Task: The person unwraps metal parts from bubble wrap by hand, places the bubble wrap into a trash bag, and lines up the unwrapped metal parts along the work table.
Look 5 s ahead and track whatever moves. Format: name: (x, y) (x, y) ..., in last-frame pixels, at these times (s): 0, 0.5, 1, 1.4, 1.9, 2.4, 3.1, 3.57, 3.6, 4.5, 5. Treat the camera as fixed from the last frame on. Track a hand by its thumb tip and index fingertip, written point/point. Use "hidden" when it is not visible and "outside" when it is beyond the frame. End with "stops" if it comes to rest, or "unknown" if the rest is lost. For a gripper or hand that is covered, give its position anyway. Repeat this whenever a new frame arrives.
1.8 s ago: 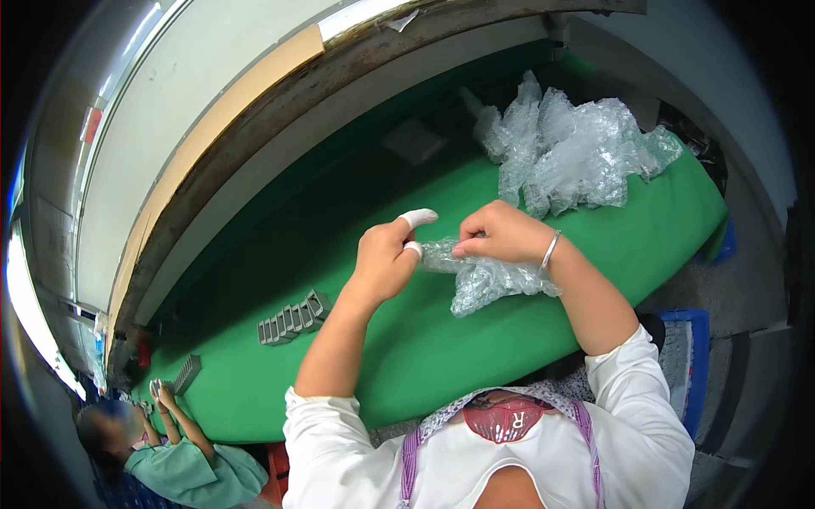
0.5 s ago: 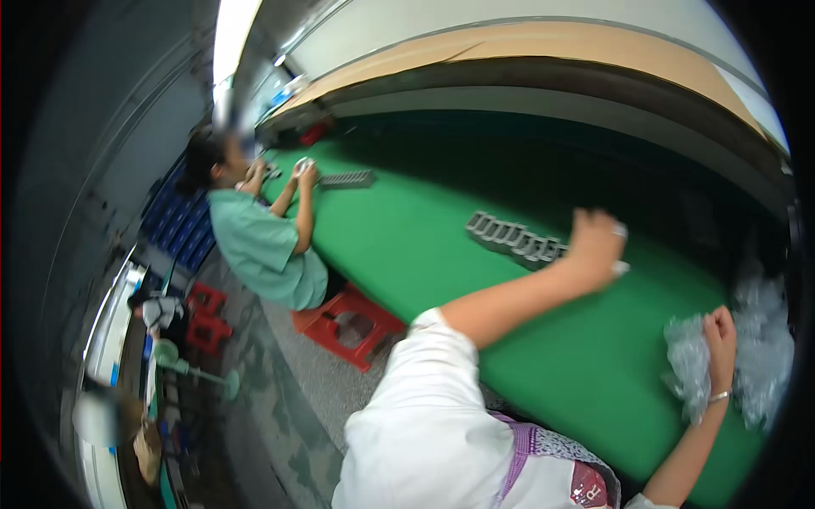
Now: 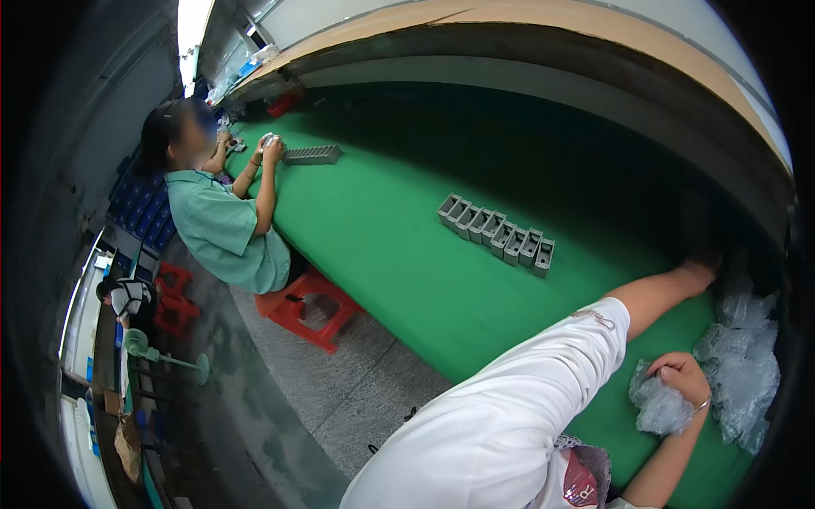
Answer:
bunch of empty bubble wrap: (660, 401) (677, 383) (665, 375) (661, 358) (689, 366) (709, 355) (705, 370) (703, 363) (706, 370) (665, 405) (650, 360)
bubble wrap pouch: (686, 231) (677, 259) (662, 295) (667, 295) (681, 305) (699, 287) (696, 307) (696, 317) (697, 329) hidden hidden
grey metal housing: hidden hidden hidden hidden hidden (636, 279) (598, 261) (570, 249) (575, 251) (549, 240) (549, 240)
bubble wrap pouch: hidden hidden hidden hidden hidden hidden hidden hidden hidden (672, 272) (651, 286)
left hand: (713, 276)/(715, 258) (692, 279)/(694, 263) (671, 327)/(664, 302) (649, 303)/(658, 278) (667, 278)/(680, 258) (625, 284)/(640, 263) (566, 268)/(575, 273) (566, 269)/(587, 233) (567, 269)/(590, 232) (654, 257)/(648, 252) (646, 279)/(643, 270)
right hand: (660, 376)/(650, 377) (688, 351)/(689, 345) (685, 339)/(687, 340) (677, 316)/(675, 321) (709, 322)/(705, 324) (737, 317)/(735, 319) (730, 331)/(727, 336) (724, 333)/(724, 334) (722, 339)/(722, 336) (675, 363)/(690, 350) (662, 312)/(661, 314)

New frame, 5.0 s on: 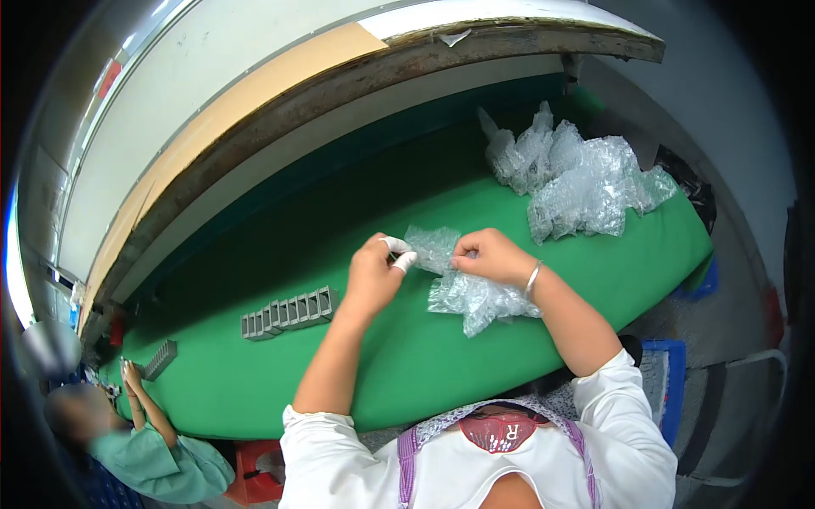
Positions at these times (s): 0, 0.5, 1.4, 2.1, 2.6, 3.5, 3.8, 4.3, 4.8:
bunch of empty bubble wrap: (484, 300) (517, 260) (506, 317) (517, 310) (477, 297) (505, 283) (516, 271) (518, 288) (528, 277)
bubble wrap pouch: (433, 248) (455, 182) hidden hidden hidden hidden hidden hidden hidden
bubble wrap pouch: hidden hidden hidden (421, 225) (417, 241) (452, 210) (470, 207) (460, 247) hidden
grey metal housing: hidden hidden hidden hidden hidden (407, 288) (395, 279) (343, 286) (343, 286)
left hand: (413, 255)/(406, 251) (414, 251)/(393, 238) (387, 230)/(385, 201) (418, 250)/(401, 226) (397, 260)/(388, 235) (405, 270)/(393, 248) (386, 288)/(385, 274) (421, 207)/(416, 183) (484, 217)/(458, 199)
right hand: (454, 261)/(458, 261) (511, 207)/(510, 210) (478, 300)/(463, 295) (481, 290)/(487, 278) (441, 263)/(446, 261) (482, 218)/(474, 234) (500, 207)/(498, 224) (483, 249)/(486, 253) (507, 248)/(520, 250)

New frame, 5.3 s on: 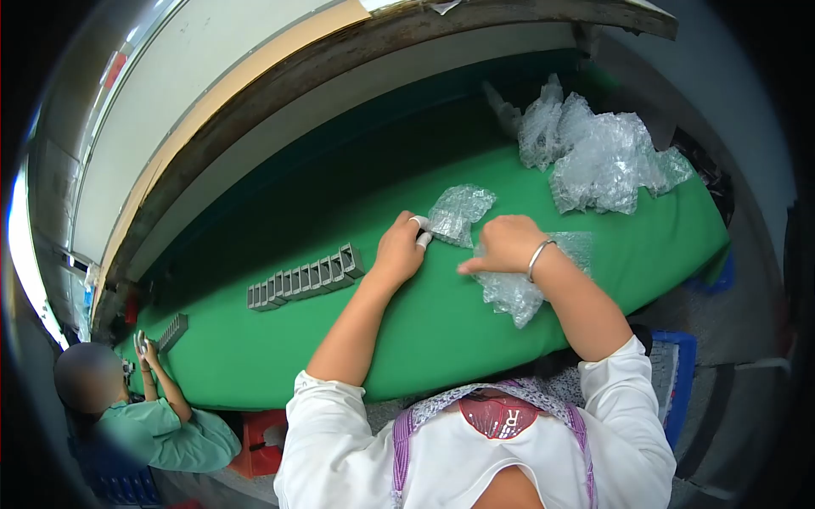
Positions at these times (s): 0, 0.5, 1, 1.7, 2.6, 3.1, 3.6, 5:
bunch of empty bubble wrap: (522, 285) (516, 278) (548, 233) (529, 264) (542, 257) (509, 275) (480, 285) (544, 212)
bubble wrap pouch: (458, 214) (441, 239) (490, 154) (448, 192) hidden hidden hidden hidden
grey metal housing: hidden hidden (455, 238) hidden (354, 259) (354, 259) (354, 259) hidden
bubble wrap pouch: hidden hidden hidden hidden (448, 192) (436, 237) (440, 215) hidden
left hand: (427, 239)/(426, 227) (415, 231)/(405, 229) (454, 256)/(445, 223) (445, 189)/(428, 176) (436, 234)/(421, 218) (417, 227)/(406, 227) (408, 211)/(406, 207) (505, 152)/(506, 161)
right hand: (476, 263)/(492, 251) (469, 229)/(471, 240) (534, 189)/(533, 172) (498, 222)/(499, 224) (505, 224)/(504, 206) (463, 233)/(465, 233) (450, 228)/(453, 229) (535, 176)/(515, 146)

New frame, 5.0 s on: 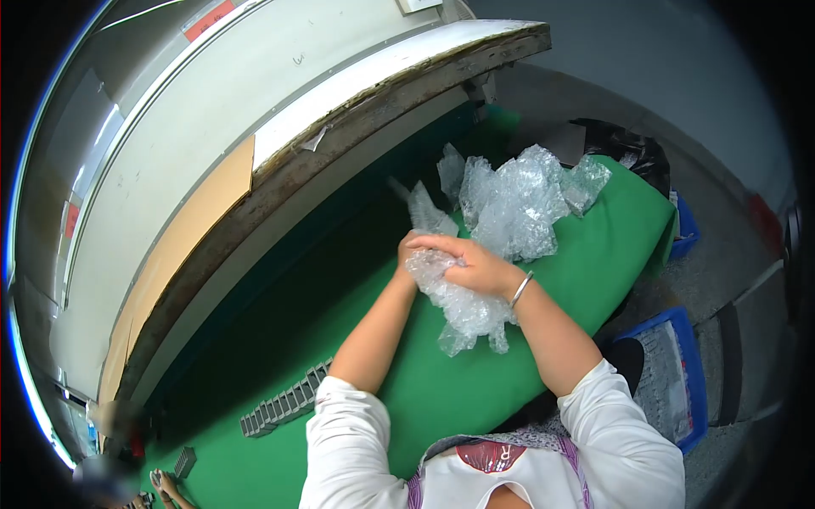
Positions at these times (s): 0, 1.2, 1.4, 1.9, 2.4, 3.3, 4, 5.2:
bunch of empty bubble wrap: (465, 303) (462, 359) (458, 345) (479, 316) (482, 319) (460, 293) (480, 298) (652, 136)
bubble wrap pouch: (429, 214) (381, 343) (376, 282) (411, 241) (406, 246) (438, 234) hidden hidden
grey metal housing: hidden hidden (371, 339) (382, 343) (341, 364) (287, 391) stops
left hand: (431, 236)/(435, 243) (364, 337)/(362, 337) (346, 330)/(339, 319) (364, 351)/(386, 336) (356, 383)/(343, 370) (469, 351)/(444, 274) (488, 339)/(472, 278) (628, 234)/(623, 202)
right hand: (447, 273)/(420, 250) (395, 350)/(404, 346) (417, 290)/(413, 295) (454, 249)/(449, 255) (463, 274)/(447, 256) (442, 253)/(437, 257) (471, 221)/(456, 225) (662, 134)/(663, 127)

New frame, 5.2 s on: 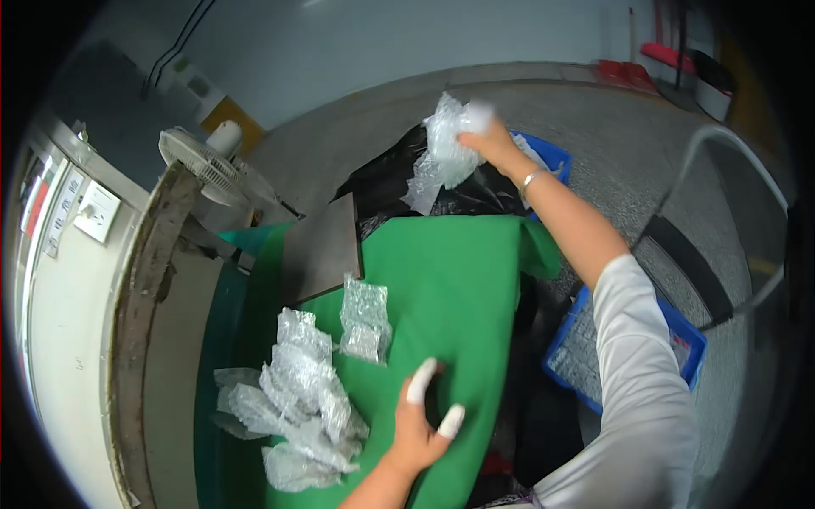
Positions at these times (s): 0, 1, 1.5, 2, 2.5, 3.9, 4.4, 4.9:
left hand: (462, 409)/(430, 364) (480, 433)/(469, 400) (488, 464)/(474, 438) outside outside outside outside outside
right hand: (459, 136)/(455, 123) (446, 292)/(440, 286) (485, 275)/(477, 275) (605, 233)/(589, 224) outside outside outside outside

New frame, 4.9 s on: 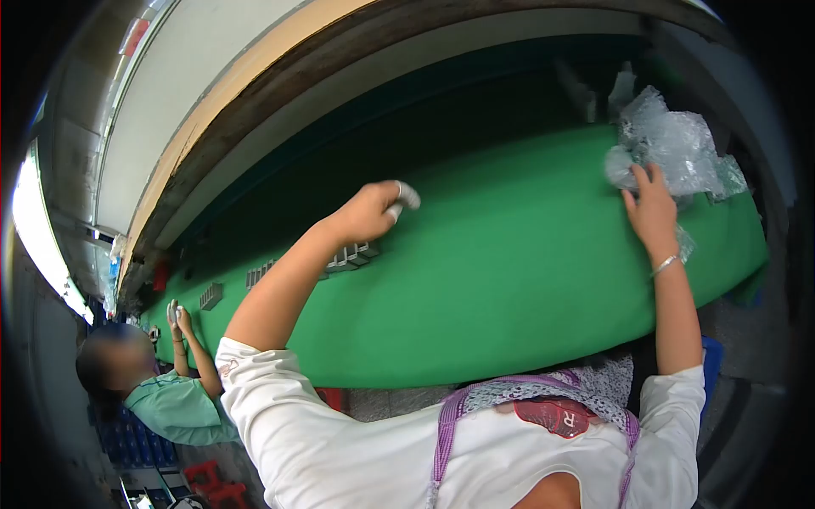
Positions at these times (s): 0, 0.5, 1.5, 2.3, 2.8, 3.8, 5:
bubble wrap pouch: (681, 244) (614, 260) (647, 229) (630, 233) (630, 234) (594, 255) (610, 207)
bubble wrap pouch: (621, 167) (556, 179) (679, 228) hidden hidden hidden hidden
grey metal housing: hidden hidden (535, 194) (406, 233) (387, 236) (358, 249) (358, 249)
bubble wrap pouch: hidden hidden hidden (615, 161) (611, 157) (546, 193) (595, 150)
left hand: (393, 211)/(412, 204) (539, 216)/(524, 199) (523, 212)/(518, 170) (388, 245)/(420, 227) (370, 236)/(384, 226) (536, 228)/(521, 224) (543, 201)/(550, 190)
right hand: (630, 188)/(637, 166) (576, 206)/(587, 188) (625, 180)/(642, 178) (619, 185)/(625, 190) (617, 188)/(623, 193) (573, 211)/(577, 208) (644, 153)/(635, 157)

